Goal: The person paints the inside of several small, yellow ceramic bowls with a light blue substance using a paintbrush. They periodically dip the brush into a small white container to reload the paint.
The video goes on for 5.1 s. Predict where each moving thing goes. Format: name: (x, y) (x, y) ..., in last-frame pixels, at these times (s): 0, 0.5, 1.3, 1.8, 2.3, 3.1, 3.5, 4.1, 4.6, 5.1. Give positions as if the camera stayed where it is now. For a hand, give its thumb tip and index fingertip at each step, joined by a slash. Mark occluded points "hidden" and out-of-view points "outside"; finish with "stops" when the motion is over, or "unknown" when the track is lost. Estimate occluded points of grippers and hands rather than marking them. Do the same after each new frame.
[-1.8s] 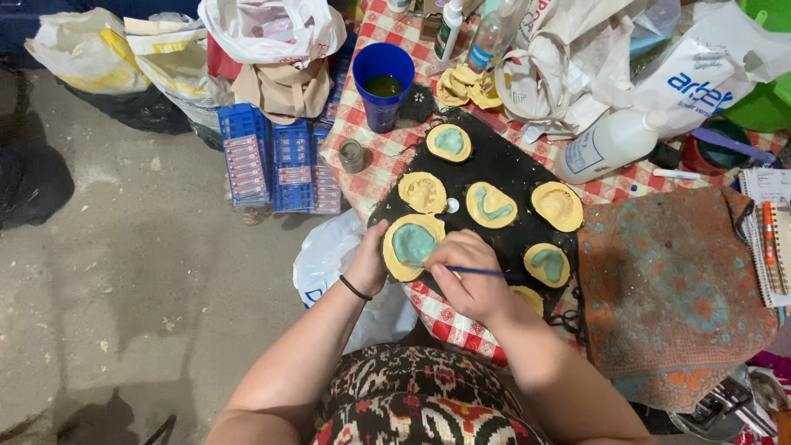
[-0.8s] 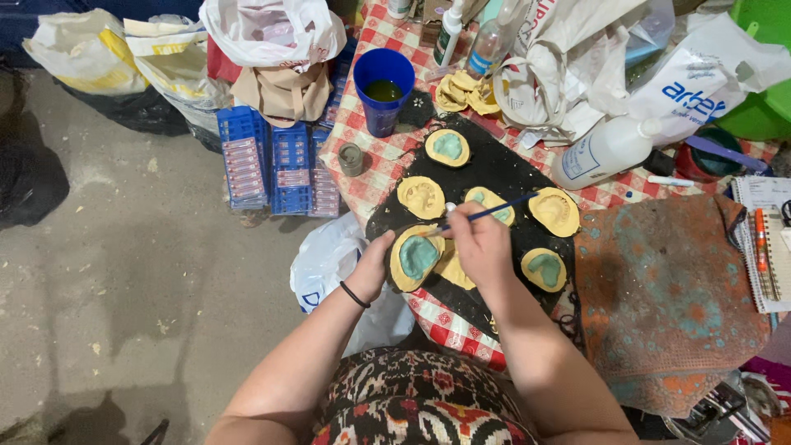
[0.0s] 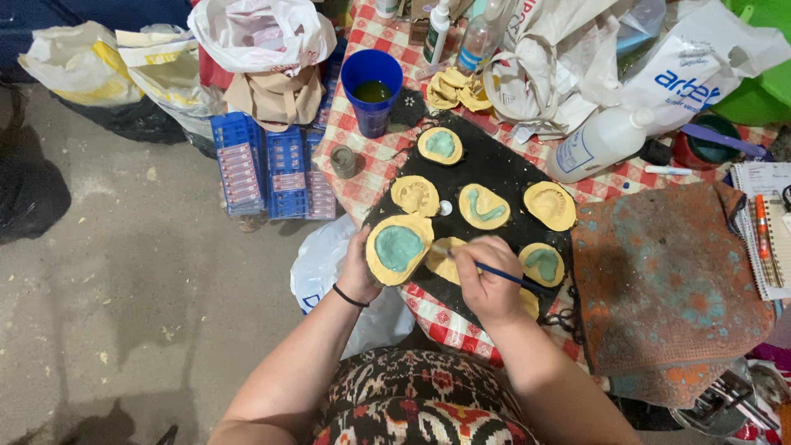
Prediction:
blue-handled paintbrush: (491, 271) (442, 290) (413, 214) (412, 235) (474, 255) (487, 244) (463, 215) (468, 222) (480, 283) (483, 254)
yellow bowl-shaped mold with large light blue center: (398, 248) (404, 243) (409, 261) (407, 266) (409, 254) (409, 255) (409, 255) (408, 259) (403, 250) (400, 246)
left hand: (370, 226)/(402, 227) (376, 219)/(400, 225) (393, 227)/(413, 234) (390, 232)/(410, 246) (387, 224)/(414, 237) (388, 224)/(414, 237) (388, 225)/(416, 238) (389, 221)/(414, 235) (376, 227)/(406, 233) (370, 226)/(400, 234)
right hand: (459, 249)/(452, 253) (407, 280)/(400, 278) (401, 218)/(403, 233) (385, 247)/(392, 260) (436, 248)/(437, 255) (443, 235)/(438, 243) (433, 217)/(428, 226) (441, 220)/(446, 236) (453, 263)/(447, 261) (463, 241)/(455, 246)

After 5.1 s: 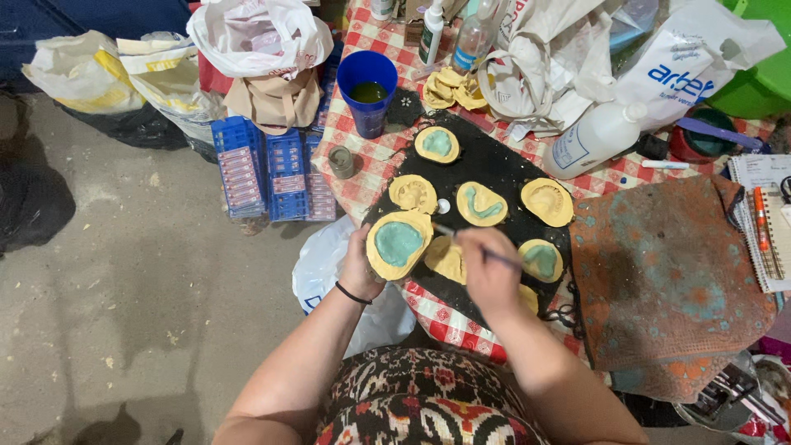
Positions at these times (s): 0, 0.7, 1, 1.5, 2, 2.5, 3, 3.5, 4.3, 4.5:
blue-handled paintbrush: (480, 250) (487, 231) (472, 220) (464, 210) (482, 203) (454, 260) (444, 240) (418, 210) (474, 247) (484, 280)
yellow bowl-shaped mold with large light blue center: (398, 244) (396, 243) (379, 238) (385, 242) (388, 242) (403, 245) (410, 253) (416, 259) (409, 251) (403, 248)
left hand: (368, 224)/(398, 231) (369, 220)/(392, 226) (353, 220)/(375, 224) (359, 221)/(380, 229) (365, 216)/(380, 228) (380, 225)/(396, 223) (387, 226)/(403, 245) (394, 231)/(406, 245) (390, 220)/(410, 235) (380, 219)/(401, 238)
right hand: (459, 237)/(452, 242) (453, 227)/(449, 235) (456, 213)/(456, 209) (453, 207)/(454, 208) (467, 199)/(465, 202) (424, 248)/(412, 249) (420, 238)/(418, 247) (399, 214)/(411, 218) (457, 237)/(446, 233) (459, 261)/(452, 256)

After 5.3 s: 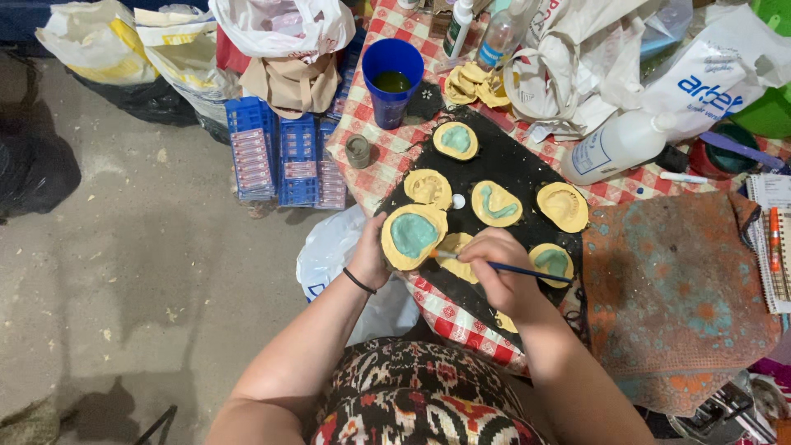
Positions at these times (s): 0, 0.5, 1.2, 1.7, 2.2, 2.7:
blue-handled paintbrush: (497, 266) (490, 239) (497, 215) (525, 155) (565, 195) (560, 200)
yellow bowl-shaped mold with large light blue center: (413, 236) (406, 247) (472, 227) (513, 156) stops
left hand: (391, 210)/(410, 228) (399, 214)/(425, 228) (431, 210)/(460, 236) (419, 229)/(447, 251) (427, 232)/(452, 253) (439, 242)/(468, 264)
right hand: (472, 258)/(461, 259) (472, 250)/(461, 231) (472, 267)/(482, 212) (508, 179)/(525, 148) (554, 226)/(558, 184) (548, 229)/(551, 187)

